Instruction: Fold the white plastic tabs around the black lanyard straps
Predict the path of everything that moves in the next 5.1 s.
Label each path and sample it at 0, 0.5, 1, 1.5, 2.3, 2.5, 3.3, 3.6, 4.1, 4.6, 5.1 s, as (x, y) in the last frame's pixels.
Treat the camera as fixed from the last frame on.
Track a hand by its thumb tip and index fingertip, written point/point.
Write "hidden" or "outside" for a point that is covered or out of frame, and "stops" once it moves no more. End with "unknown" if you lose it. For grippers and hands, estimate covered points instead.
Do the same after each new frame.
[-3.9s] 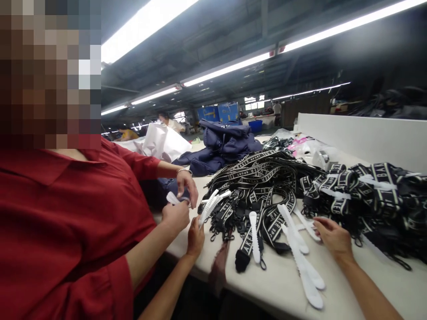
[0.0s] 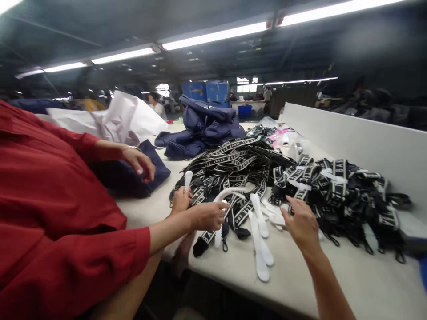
white plastic tab bunch: hidden (201, 187) (233, 178) (267, 196) (246, 216) (240, 212) (239, 218) (237, 222) (232, 226) (240, 243) (247, 247)
right hand: (281, 206)/(285, 196) (223, 203)/(217, 200) (310, 223)/(306, 205) (273, 194)/(270, 194) (248, 211)/(247, 216) (241, 212)/(239, 217) unknown

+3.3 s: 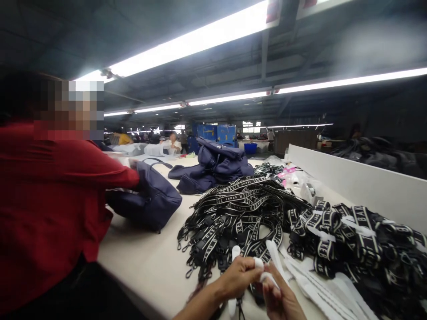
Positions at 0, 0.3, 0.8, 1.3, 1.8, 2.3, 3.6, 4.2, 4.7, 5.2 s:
white plastic tab bunch: (263, 272) (261, 277) (259, 281) (268, 305) (274, 315) (269, 280) (272, 285) outside outside hidden
left hand: (269, 270)/(264, 284) (261, 279)/(259, 302) (260, 301)/(262, 313) outside (264, 313)/outside (260, 287)/(264, 290) (283, 302)/(290, 299) outside outside (275, 319)/outside

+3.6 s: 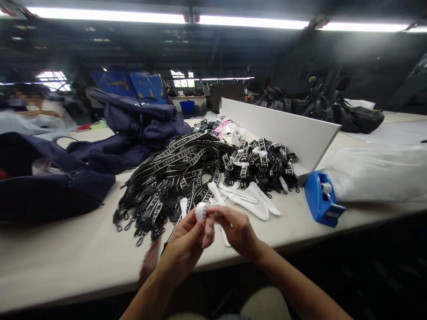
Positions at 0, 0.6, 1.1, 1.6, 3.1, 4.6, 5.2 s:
white plastic tab bunch: (201, 212) (212, 233) (216, 248) hidden (195, 189) hidden hidden
white plastic tab bunch: hidden hidden hidden hidden hidden (262, 188) (233, 193)
left hand: (206, 219)/(213, 214) (214, 228)/(211, 240) (209, 245)/(213, 245) (207, 231)/(206, 239) (196, 215)/(201, 210) (217, 190)/(216, 196) (207, 185)/(208, 190)
right hand: (218, 218)/(210, 211) (211, 235)/(206, 246) (208, 240)/(207, 254) unknown

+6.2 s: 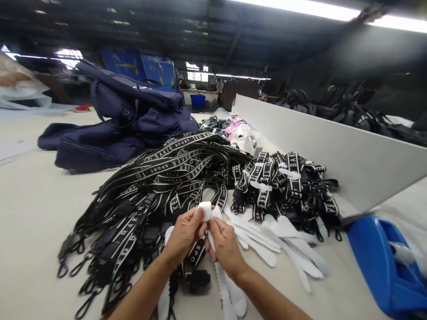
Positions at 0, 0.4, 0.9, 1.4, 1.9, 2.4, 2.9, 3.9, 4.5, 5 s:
white plastic tab bunch: (207, 212) (209, 213) (210, 219) (216, 224) (222, 225) (229, 236) (214, 212) (221, 219) (213, 208) (215, 226)
left hand: (206, 210)/(212, 215) (208, 213)/(211, 220) (207, 215)/(212, 227) (213, 220)/(218, 237) (223, 230)/(228, 230) (224, 245)/(232, 248) (208, 217)/(217, 221) (222, 238)/(222, 219) (215, 222)/(214, 235) (216, 233)/(215, 245)
right hand: (208, 218)/(204, 231) (209, 220)/(208, 211) unknown

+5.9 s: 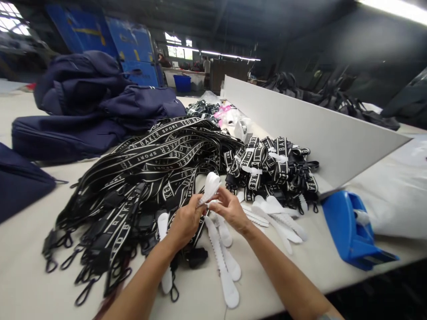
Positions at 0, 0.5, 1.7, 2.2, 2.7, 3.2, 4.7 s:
white plastic tab bunch: hidden hidden (239, 211) (237, 196) (201, 225) outside hidden
left hand: (204, 205)/(207, 203) (212, 213)/(209, 208) (206, 200)/(210, 202) (207, 201)/(210, 204) (202, 234)/(213, 201) unknown
right hand: (211, 203)/(207, 192) (208, 202)/(205, 202) (250, 220)/(244, 210) (248, 204)/(246, 205) (213, 259)/(217, 258) unknown

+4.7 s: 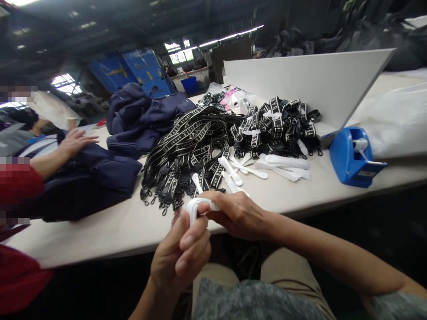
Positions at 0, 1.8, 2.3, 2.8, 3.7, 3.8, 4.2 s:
white plastic tab bunch: (197, 209) (218, 222) (221, 228) (225, 239) (236, 276) (238, 279) (239, 261)
left hand: (188, 216)/(201, 213) (219, 220)/(224, 213) (220, 224)/(230, 229) (228, 236)/(232, 246) (232, 278)/(232, 287) (230, 282)/(235, 289) (232, 257)/(230, 271)

